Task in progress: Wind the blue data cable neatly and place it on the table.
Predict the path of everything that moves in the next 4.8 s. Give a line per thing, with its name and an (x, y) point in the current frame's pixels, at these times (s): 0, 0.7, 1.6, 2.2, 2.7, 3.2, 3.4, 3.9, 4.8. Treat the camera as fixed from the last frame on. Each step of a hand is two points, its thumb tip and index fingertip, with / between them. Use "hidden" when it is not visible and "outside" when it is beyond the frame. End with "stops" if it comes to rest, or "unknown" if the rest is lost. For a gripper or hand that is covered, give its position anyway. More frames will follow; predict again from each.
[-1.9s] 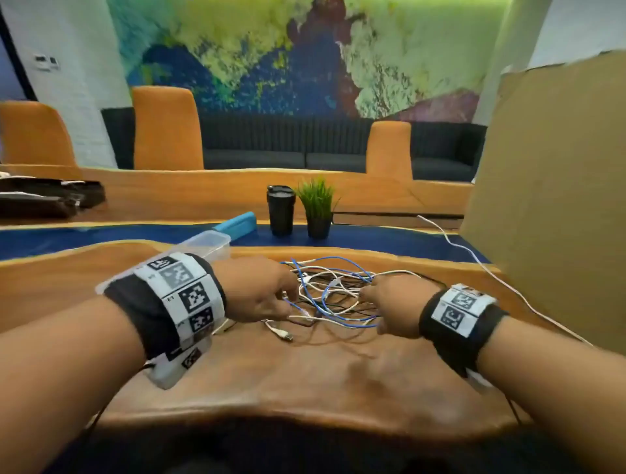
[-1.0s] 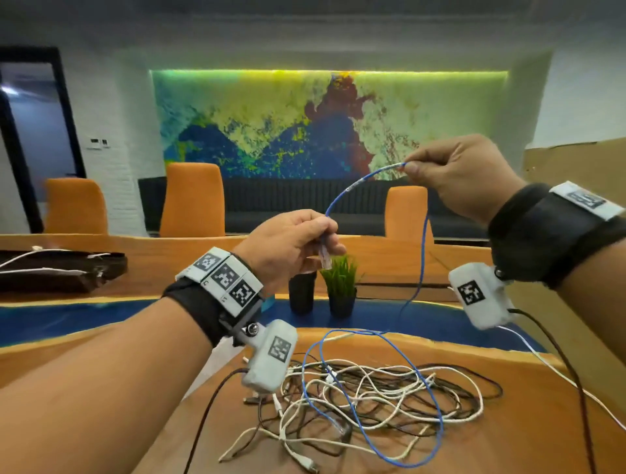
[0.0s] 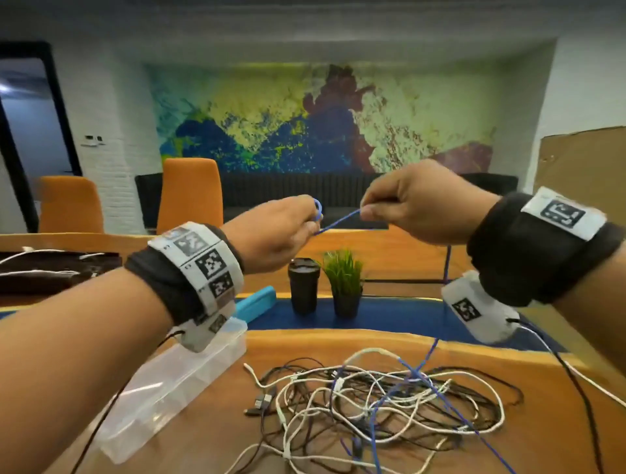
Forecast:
blue data cable: (344, 218) (325, 219) (336, 192) (335, 200) (308, 150) (329, 203) (329, 201) (312, 196) (333, 208)
left hand: (316, 223)/(308, 230) (303, 139)/(313, 146) (320, 212)/(327, 230) (318, 179)/(320, 194) (273, 125)/(281, 135) (319, 201)/(327, 228) (320, 191)/(333, 212) (313, 165)/(324, 190) (337, 215)/(319, 220)
right hand: (362, 210)/(362, 214) (337, 258)/(323, 262) (371, 160)/(373, 174) (338, 197)/(334, 198) (378, 169)/(365, 172) (352, 196)/(349, 203) (354, 174)/(351, 181) (319, 272)/(320, 278) (341, 248)/(331, 246)

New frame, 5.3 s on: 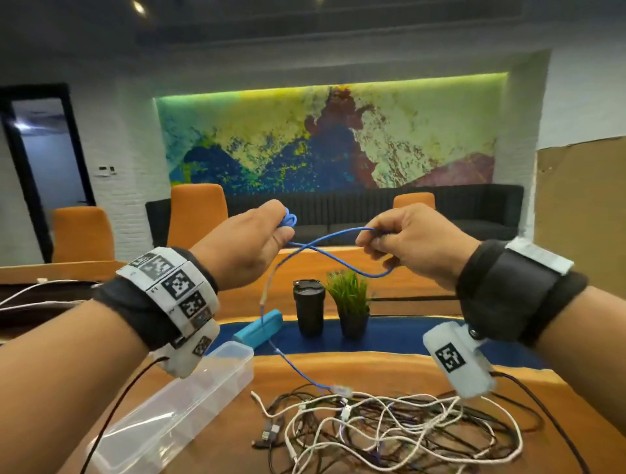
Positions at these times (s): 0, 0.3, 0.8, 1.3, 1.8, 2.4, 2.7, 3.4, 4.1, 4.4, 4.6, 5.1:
blue data cable: (308, 245) (322, 254) (299, 236) (276, 199) (322, 264) (337, 281) (331, 305) (329, 301) (343, 313) (341, 318) (318, 284) (320, 289)
left hand: (293, 230)/(274, 236) (305, 265)/(279, 264) (284, 234)/(272, 252) (254, 175)/(258, 189) (320, 244)/(321, 264) (322, 262)/(335, 283) (323, 287)/(333, 302) (312, 287)/(328, 284) (331, 308)/(341, 305) (332, 305)/(339, 318) (297, 280)/(310, 292) (321, 298)/(325, 307)
right hand: (374, 243)/(360, 249) (396, 224)/(383, 220) (380, 211)/(376, 219) (351, 214)/(339, 217) (344, 240)/(343, 247) (336, 268)/(334, 263) (337, 291)/(327, 285) (340, 290)/(333, 269) (350, 295)/(336, 287) (345, 295)/(332, 289) (358, 287)/(347, 276) (330, 323)/(330, 331)

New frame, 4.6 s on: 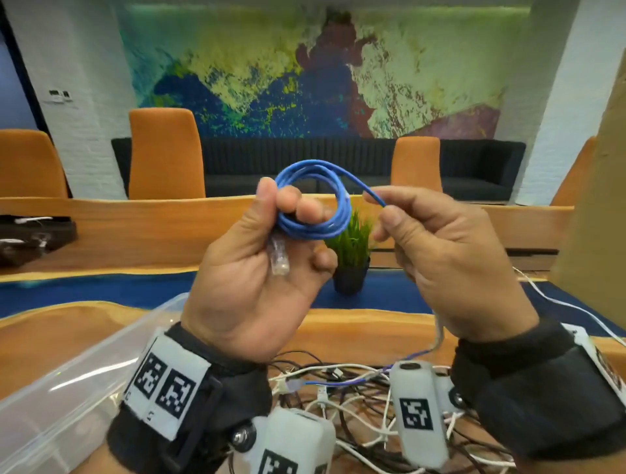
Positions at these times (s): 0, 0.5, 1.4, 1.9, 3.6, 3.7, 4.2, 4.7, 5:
blue data cable: (314, 199) (316, 208) (309, 229) (234, 193) hidden hidden hidden (269, 205) (324, 233)
left hand: (274, 189)/(298, 207) (318, 224)/(323, 243) (285, 205)/(301, 225) (194, 179)/(220, 196) unknown
right hand: (382, 211)/(363, 193) (333, 269)/(331, 283) (348, 240)/(338, 209) (367, 248)/(358, 248) unknown

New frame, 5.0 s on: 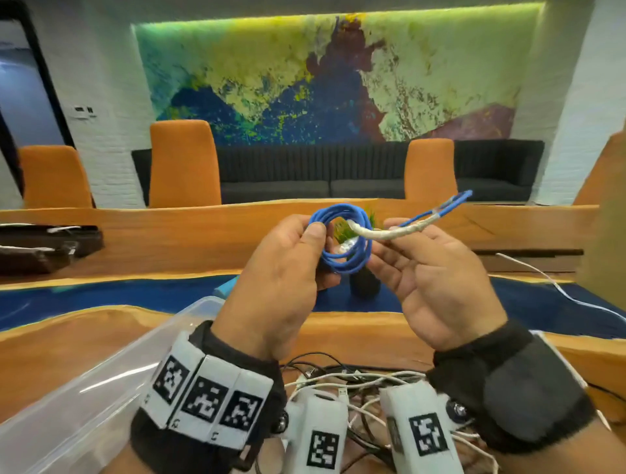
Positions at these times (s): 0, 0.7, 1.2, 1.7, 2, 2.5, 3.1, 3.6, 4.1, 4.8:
blue data cable: (343, 237) (366, 235) (273, 195) (369, 258) (329, 235) (337, 239) (348, 262) (359, 283) (362, 272) (364, 252)
left hand: (317, 221)/(340, 234) (341, 221)/(360, 223) (241, 184)/(274, 192) (348, 234)/(366, 252) (308, 212)/(331, 218) (326, 227)/(338, 251) (345, 260)/(343, 256) (352, 259)/(362, 280) (354, 250)/(377, 240) (352, 240)/(359, 248)
right hand: (393, 229)/(388, 224) (357, 267)/(350, 249) (326, 351)/(329, 344) (413, 222)/(396, 222) (378, 268)/(373, 260) (349, 259)/(338, 239) (356, 248)/(372, 289) (384, 248)/(373, 247) (378, 245)/(363, 242) (351, 290)/(359, 281)

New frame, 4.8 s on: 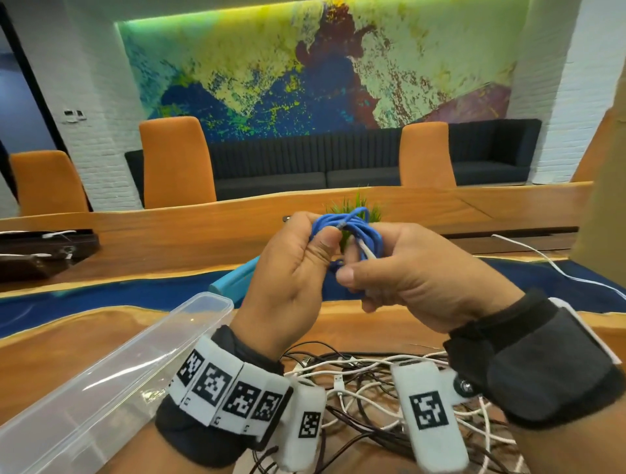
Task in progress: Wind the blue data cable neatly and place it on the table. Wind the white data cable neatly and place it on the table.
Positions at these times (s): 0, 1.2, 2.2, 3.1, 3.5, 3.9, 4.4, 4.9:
blue data cable: (346, 237) (336, 266) (315, 261) (559, 304) (593, 377) (573, 310) (484, 347) (473, 349)
white data cable: hidden hidden hidden (522, 467) (522, 467) (522, 467) (522, 467) outside
left hand: (333, 225)/(342, 233) (324, 222)/(338, 231) (307, 219)/(315, 228) (453, 369)/(437, 338) outside/(453, 410) unknown
right hand: (335, 275)/(342, 266) (357, 238)/(362, 226) (335, 246)/(331, 235) (559, 284)/(558, 283) (591, 358)/(589, 359) (583, 302)/(577, 303) (476, 325)/(504, 334) (490, 354)/(477, 336)

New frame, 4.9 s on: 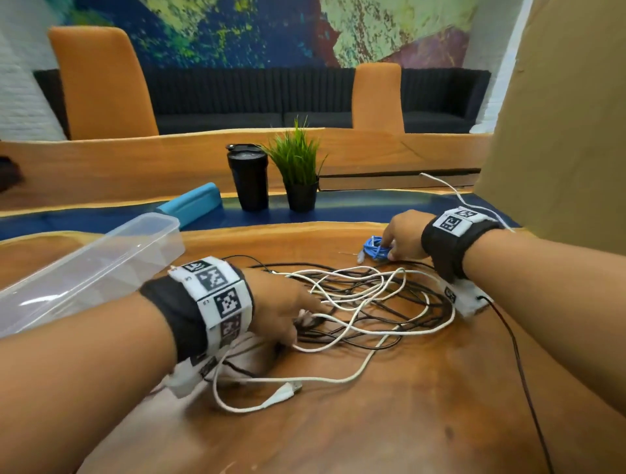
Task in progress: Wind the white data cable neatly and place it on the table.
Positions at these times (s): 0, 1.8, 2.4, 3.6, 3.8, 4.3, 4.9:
white data cable: (337, 337) hidden (290, 76) (245, 122) (278, 127) (221, 100) (271, 137)

